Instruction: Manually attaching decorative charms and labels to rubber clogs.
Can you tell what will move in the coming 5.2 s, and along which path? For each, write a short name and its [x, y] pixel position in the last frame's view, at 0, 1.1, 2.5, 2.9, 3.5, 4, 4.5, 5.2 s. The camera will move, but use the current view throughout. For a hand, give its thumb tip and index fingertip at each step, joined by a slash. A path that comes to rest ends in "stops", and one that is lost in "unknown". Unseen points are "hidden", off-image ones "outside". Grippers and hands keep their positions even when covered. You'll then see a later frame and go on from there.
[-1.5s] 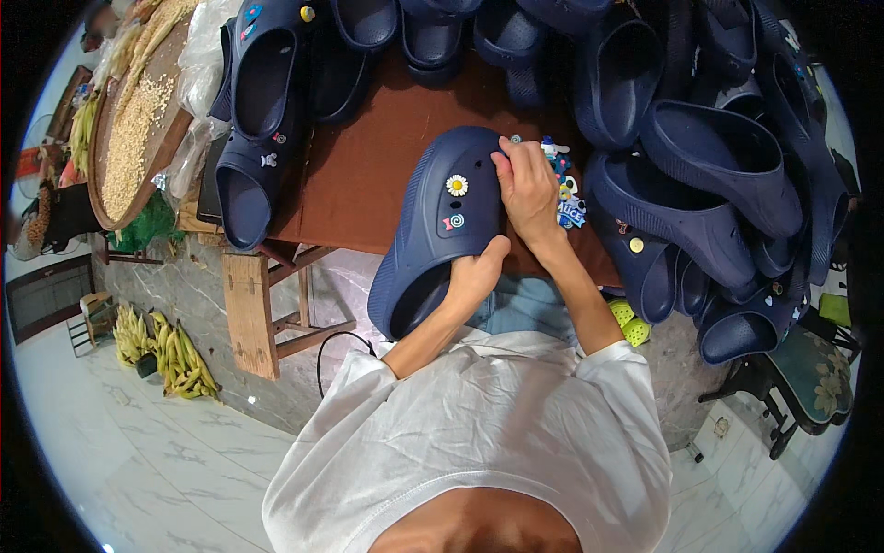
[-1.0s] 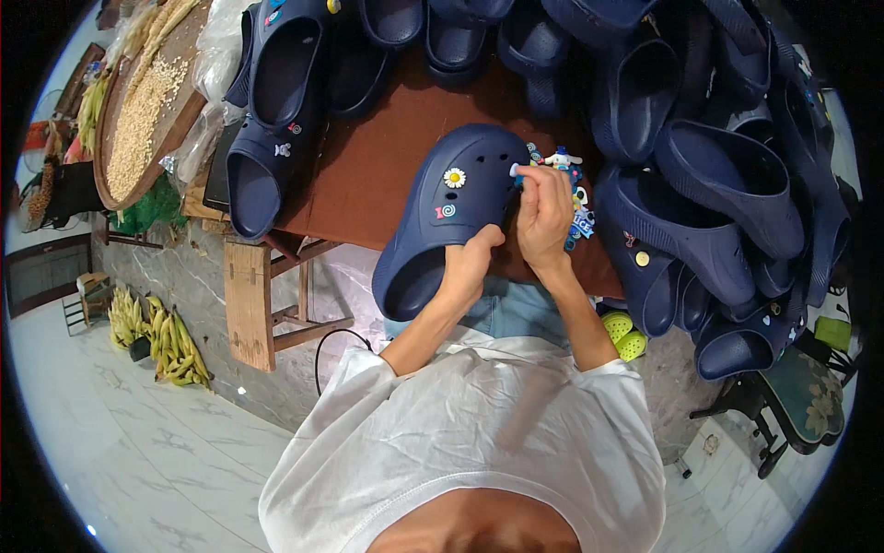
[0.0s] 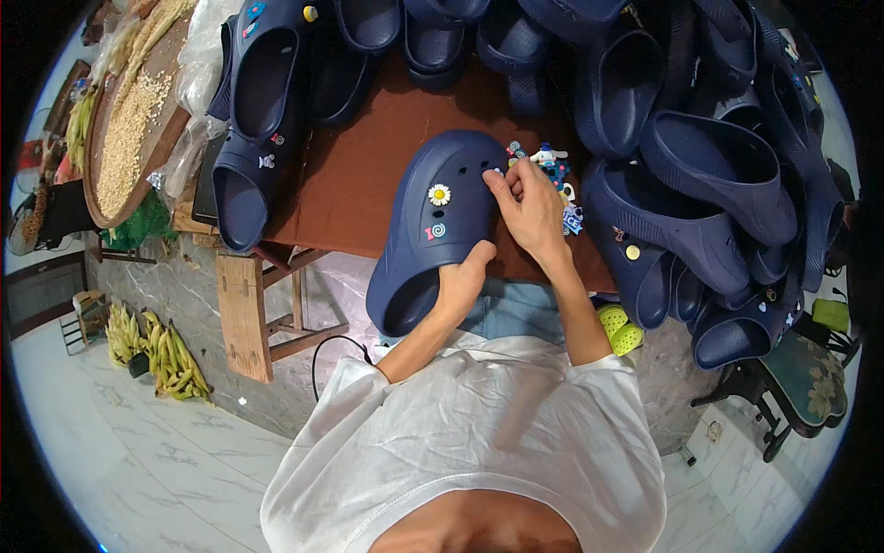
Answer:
navy rubber clog: [428, 224] [439, 218] [399, 234] [392, 233] [398, 243] [396, 239] [411, 233] [407, 225]
white daisy charm: [439, 195] [439, 195] [459, 222] [465, 218] [467, 223] hidden hidden hidden
left hand: [488, 244]/[482, 235] [480, 223]/[476, 207] [425, 240]/[424, 220] [423, 243]/[418, 222] [430, 247]/[431, 234] [436, 236]/[432, 221] [385, 235]/[403, 220] [410, 238]/[433, 239]
right hand: [491, 176]/[512, 184] [514, 188]/[515, 165] [445, 232]/[459, 206] [439, 238]/[456, 206] [446, 230]/[463, 217] [457, 204]/[472, 200] [521, 162]/[536, 161] [440, 244]/[465, 227]

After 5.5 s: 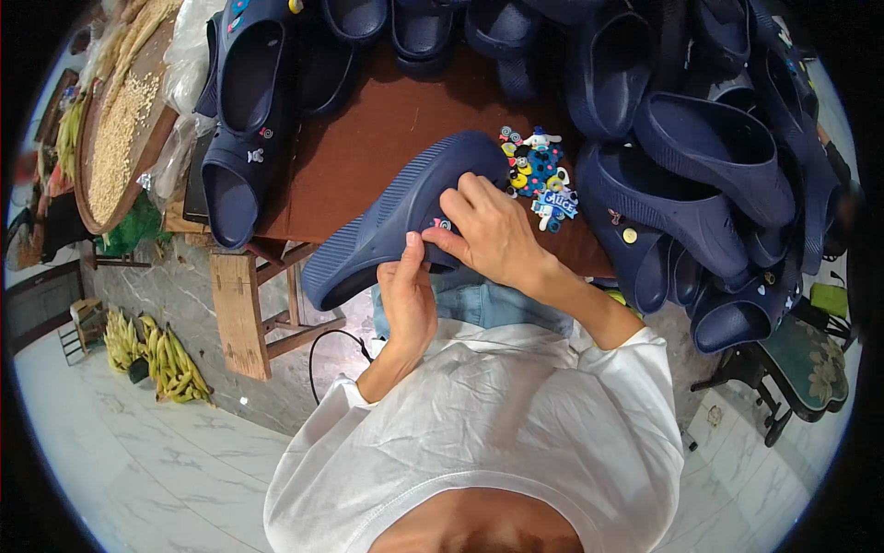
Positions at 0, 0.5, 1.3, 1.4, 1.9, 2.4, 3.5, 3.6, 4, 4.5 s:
navy rubber clog: [403, 214] [401, 208] [508, 270] [543, 288] [617, 365] [622, 323] hidden hidden hidden hidden
navy clog with Alice label and yellow charm: [258, 58] [258, 58] [258, 58] [258, 58] [258, 58] [258, 58] [255, 30] [256, 30] [252, 63] [337, 186]
left hand: [407, 235]/[426, 229] [384, 228]/[403, 215] [469, 295]/[474, 250] [516, 316]/[530, 279] [580, 362]/[595, 351] [419, 238]/[422, 214] [256, 84]/[223, 67] [247, 82]/[220, 65] [227, 116]/[214, 98] [299, 245]/[290, 224]
right hand: [430, 228]/[459, 217] [514, 168]/[523, 164] [561, 312]/[615, 255] [591, 337]/[636, 284] [653, 406]/[662, 375] [639, 347]/[630, 356] [484, 202]/[480, 189] [480, 204]/[475, 189] [505, 212]/[498, 200] [504, 211]/[498, 199]

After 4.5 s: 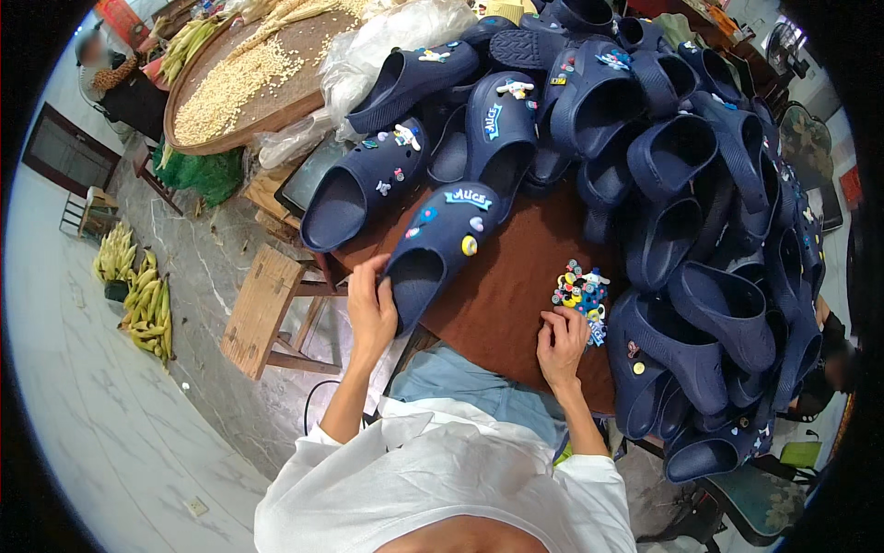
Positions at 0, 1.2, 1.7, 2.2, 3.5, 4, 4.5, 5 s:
navy clog with Alice label and yellow charm: [439, 249] [498, 291] [500, 280] [497, 274] [457, 241] [446, 234] [436, 228] [436, 228]
navy rubber clog: [500, 138] [499, 144] [475, 143] [481, 157] [407, 139] [470, 192] [508, 272] [511, 278]
left hand: [383, 279]/[385, 258] [482, 220]/[458, 198] [425, 189]/[420, 173] [455, 230]/[452, 212] [368, 194]/[364, 180] [408, 242]/[407, 221] [462, 308]/[459, 289] [480, 306]/[468, 287]
right hand: [548, 324]/[548, 313] [506, 313]/[540, 281] [511, 296]/[541, 266] [538, 265]/[546, 255] [466, 274]/[497, 237] [476, 266]/[491, 234] [555, 303]/[567, 277] [523, 326]/[543, 295]

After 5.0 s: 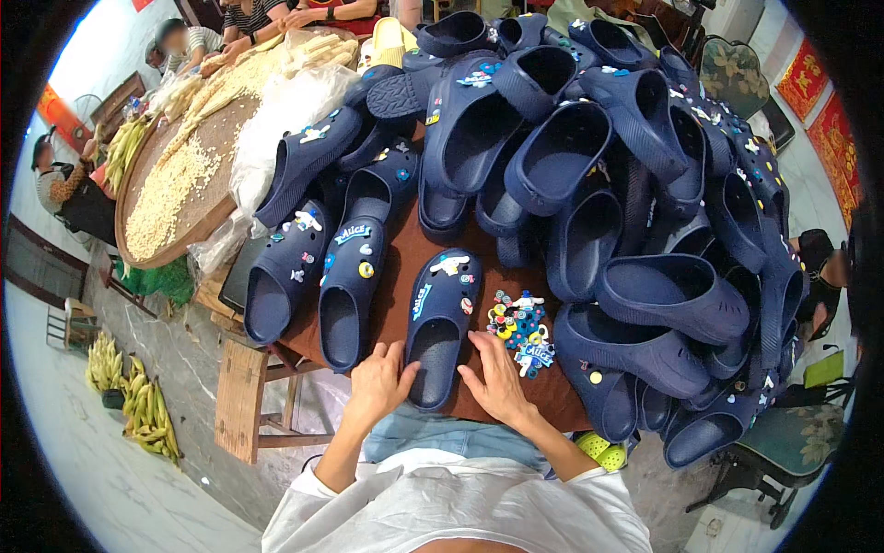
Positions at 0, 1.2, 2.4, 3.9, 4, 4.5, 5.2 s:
navy clog with Alice label and red charm: [536, 79] [450, 79] [398, 203] stops
left hand: [414, 362]/[400, 346] [442, 151]/[407, 113] [436, 312]/[446, 306] [478, 352]/[483, 353] [478, 353]/[483, 355] [472, 349]/[484, 358] [461, 341]/[478, 353]
right hand: [463, 368]/[474, 335] [494, 380]/[498, 359] [510, 343]/[513, 328] [505, 339]/[497, 344] [504, 339]/[496, 345] [501, 337]/[484, 349] [510, 335]/[495, 338]

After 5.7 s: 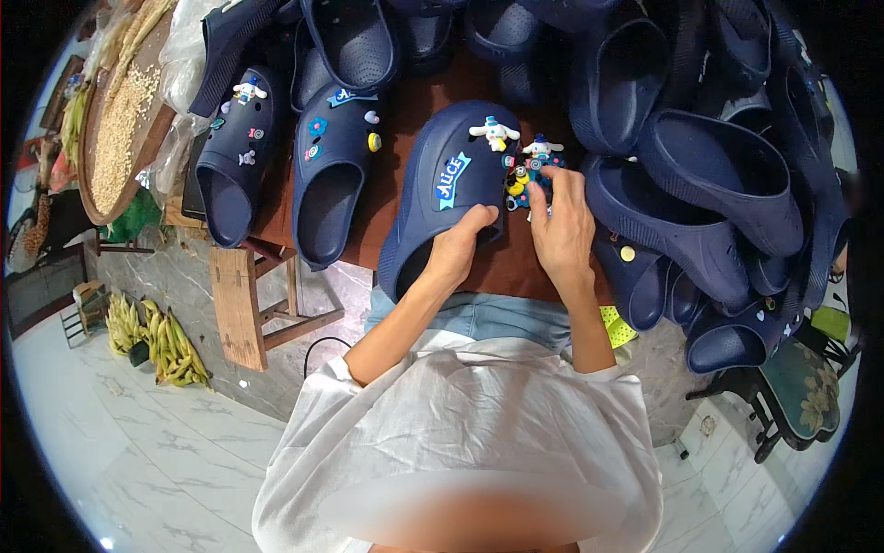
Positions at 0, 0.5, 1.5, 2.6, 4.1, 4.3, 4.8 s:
navy rubber clog: [442, 194] [434, 222] [424, 223] [424, 234] [411, 234] [407, 232] [417, 242]
white cartoon dog charm: [495, 133] [485, 164] [490, 175] [516, 162] [530, 169] stops
blue Alice banner label: [450, 180] [450, 180] [450, 180] [450, 180] [440, 249] [429, 257] [445, 227]
left hand: [486, 208]/[489, 203] [479, 231]/[479, 222] [472, 237]/[465, 223] [474, 237]/[462, 222] [446, 269]/[425, 236] [444, 277]/[424, 242] [455, 272]/[438, 240]
right hand: [535, 183]/[549, 175] [489, 185]/[509, 195] [540, 186]/[541, 168] [509, 171]/[523, 162] [444, 258]/[436, 232] [441, 266]/[433, 242] [450, 232]/[461, 216]

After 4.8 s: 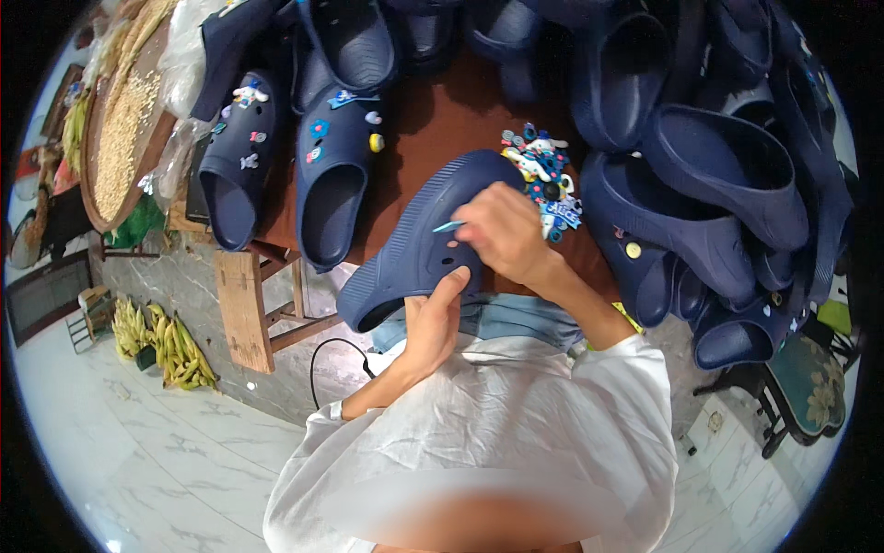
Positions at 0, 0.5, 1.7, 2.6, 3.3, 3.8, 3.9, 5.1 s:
navy clog with Alice label and yellow charm: [334, 173] [334, 173] [334, 157] [298, 138] [308, 225] stops
navy rubber clog: [421, 242] [409, 237] [407, 216] [356, 202] [365, 196] stops
navy clog with Alice label and red charm: [348, 39] [348, 39] [348, 39] [348, 39] [337, 20] [318, 49] [318, 74] [454, 212]
blue Alice banner label: [449, 227] hidden [537, 148] stops
left hand: [460, 272]/[443, 240] [417, 243]/[419, 226] [322, 190]/[295, 157] [285, 181]/[267, 147] [358, 103]/[351, 75] [332, 131]/[311, 120] [323, 168]/[301, 155] [462, 310]/[457, 275]
right hand: [455, 232]/[466, 215] [537, 154]/[542, 146] [426, 275]/[465, 211] [381, 233]/[399, 169] [502, 213]/[502, 180] [505, 173]/[514, 142] [509, 172]/[518, 142] [498, 242]/[502, 213]

